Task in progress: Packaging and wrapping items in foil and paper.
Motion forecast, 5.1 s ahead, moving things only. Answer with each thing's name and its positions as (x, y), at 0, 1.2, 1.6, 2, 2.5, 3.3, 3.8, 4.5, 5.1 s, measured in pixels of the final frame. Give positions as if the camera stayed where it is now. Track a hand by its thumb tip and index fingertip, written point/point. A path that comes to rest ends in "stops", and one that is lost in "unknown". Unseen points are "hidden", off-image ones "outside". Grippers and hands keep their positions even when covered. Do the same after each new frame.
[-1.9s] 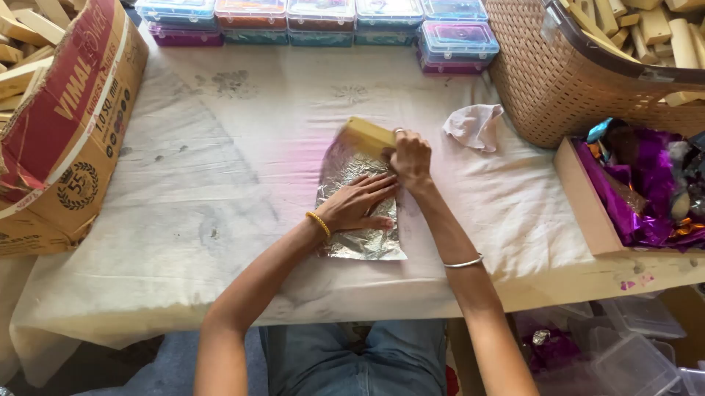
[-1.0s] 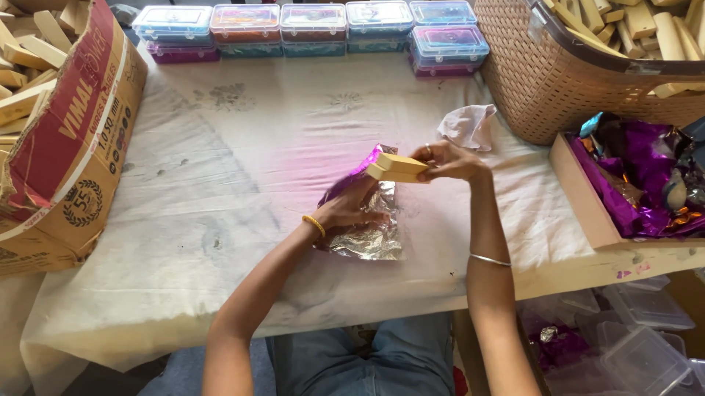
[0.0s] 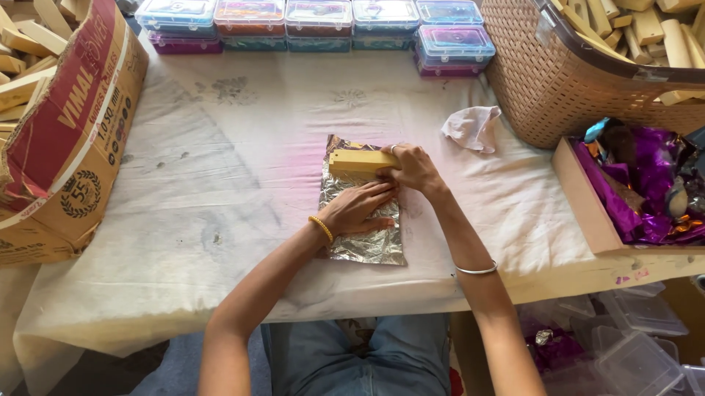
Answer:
yellow wooden block: (365, 164) (358, 152) (356, 152) (357, 152) (357, 162) stops
purple and silver foil sheet: (362, 200) (361, 204) (358, 198) (361, 205) (361, 202) (367, 197) (370, 170) (367, 195) (366, 180)
left hand: (393, 225)/(395, 190) (393, 223)/(395, 190) (392, 222)/(395, 189) (392, 223)/(395, 189) (393, 221)/(394, 188) (399, 211)/(400, 194) (353, 156)/(343, 138) (354, 165)/(349, 148) (355, 161)/(350, 152)
right hand: (385, 169)/(383, 149) (366, 165)/(374, 140) (367, 159)/(372, 137) (369, 152)/(376, 142) (370, 170)/(373, 148) (372, 165)/(374, 142) (367, 167)/(375, 144) (371, 167)/(377, 150) (376, 151)/(382, 146)

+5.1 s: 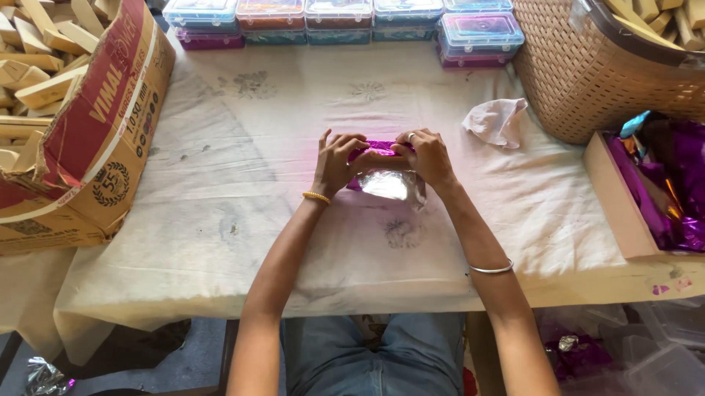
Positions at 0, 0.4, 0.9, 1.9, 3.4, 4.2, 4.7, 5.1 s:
left hand: (372, 156)/(367, 148) (367, 151)/(363, 138) (360, 156)/(364, 138) (370, 161)/(368, 138) (382, 190)/(391, 188) (388, 196)/(385, 156) (388, 196)/(387, 157) (387, 195)/(387, 164)
right hand: (393, 146)/(399, 141) (393, 158)/(398, 147) (394, 160)/(396, 145) (392, 161)/(396, 146) (393, 159)/(394, 126) (396, 163)/(399, 153) (395, 163)/(400, 157) (400, 164)/(400, 146)

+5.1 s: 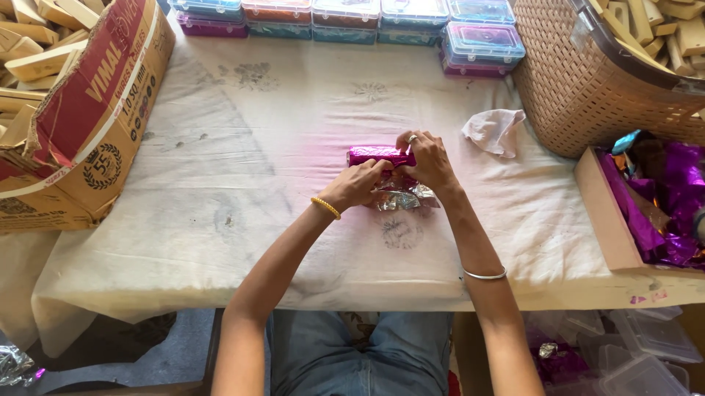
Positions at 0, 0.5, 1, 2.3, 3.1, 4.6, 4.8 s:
yellow wooden block: (381, 155) (381, 154) (385, 144) (389, 152) (387, 154) (432, 124) (431, 125)
purple and silver foil sheet: (390, 175) (388, 174) (389, 161) (392, 162) (389, 157) (432, 124) (431, 125)
left hand: (385, 195)/(387, 164) (384, 190)/(384, 170) (389, 183)/(381, 137) (387, 179)/(378, 149) (375, 163)/(376, 151) (400, 188)/(387, 177) (398, 189)/(385, 178)
right hand: (399, 165)/(400, 147) (398, 164)/(401, 148) (395, 157)/(400, 134) (397, 156)/(406, 136) (397, 165)/(404, 134) (442, 145)/(469, 123) (442, 149)/(465, 126)

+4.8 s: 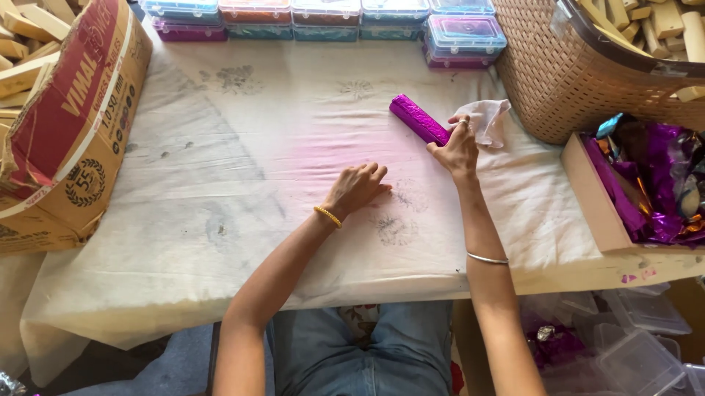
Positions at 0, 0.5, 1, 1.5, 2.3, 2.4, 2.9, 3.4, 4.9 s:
yellow wooden block: (421, 121) (435, 109) (411, 93) stops
purple and silver foil sheet: (421, 121) (434, 107) (410, 92) stops
slotted wooden piece: hidden hidden hidden hidden hidden hidden hidden (344, 102) (339, 122)
slotted wooden piece: hidden hidden hidden hidden hidden hidden hidden (334, 9) (348, 75)
white cloth rag: (484, 121) (484, 121) (484, 121) (484, 121) (484, 121) (484, 121) (484, 121) (484, 121) (439, 81)
left hand: (391, 186)/(378, 176) (395, 181)/(383, 172) (375, 188)/(372, 184) (384, 184)/(381, 182) (389, 169)/(385, 167) (389, 171)/(385, 169) (388, 172)/(384, 169) (388, 164)/(378, 162) (345, 147)/(335, 129)
right hand: (432, 144)/(453, 119) (429, 131)/(455, 107) (519, 14)/outside outside outside (559, 8)/outside outside (361, 108)/(370, 99) (445, 84)/(452, 70)

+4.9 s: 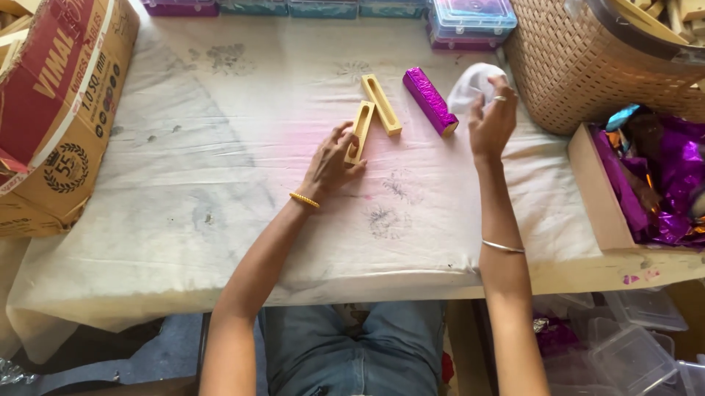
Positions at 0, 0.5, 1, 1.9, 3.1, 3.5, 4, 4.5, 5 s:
slotted wooden piece: (359, 132) (368, 135) (377, 129) (367, 129) (372, 134) (368, 127) (372, 131) (375, 131) (379, 130)
white cloth rag: (476, 88) (376, 132) (356, 136) (388, 124) (373, 128) (399, 129) (389, 115) (376, 120) (371, 123)
left hand: (365, 161)/(355, 139) (362, 153)/(355, 140) (349, 149)/(342, 131) (353, 134)/(344, 117) (359, 142)/(353, 125) (342, 133)/(332, 107) (352, 139)/(336, 108) (350, 142)/(344, 110) (356, 139)/(354, 121)
right hand: (483, 92)/(493, 77) (380, 137)/(382, 134) (359, 150)/(360, 137) (382, 120)/(390, 119) (371, 129)/(382, 125) (393, 122)/(399, 123) (375, 130)/(369, 118) (362, 138)/(360, 119) (365, 139)/(365, 122)

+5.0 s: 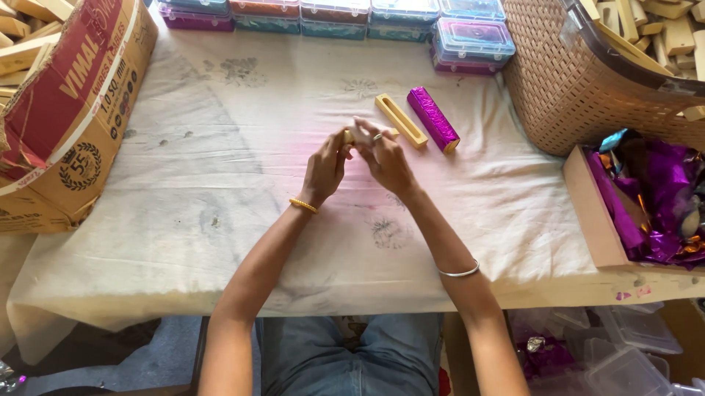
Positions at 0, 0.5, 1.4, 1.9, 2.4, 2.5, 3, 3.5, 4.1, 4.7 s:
white cloth rag: (362, 128) (386, 132) (347, 133) (375, 133) (387, 132) (371, 133) (386, 132) stops
left hand: (348, 144)/(346, 127) (346, 143)/(348, 127) (344, 145)/(342, 141) (346, 145)/(345, 141) (348, 145)/(347, 139) (347, 144)/(346, 142) (343, 142)/(344, 143) (344, 143)/(343, 145) (342, 142)/(345, 137) (341, 137)/(342, 130)
right hand: (357, 145)/(358, 128) (384, 137)/(388, 131) (346, 151)/(340, 127) (369, 139)/(360, 125) (380, 137)/(382, 130) (364, 137)/(360, 124) (380, 137)/(378, 128) (386, 142)/(381, 126) (385, 137)/(382, 127) (376, 134)/(371, 125)

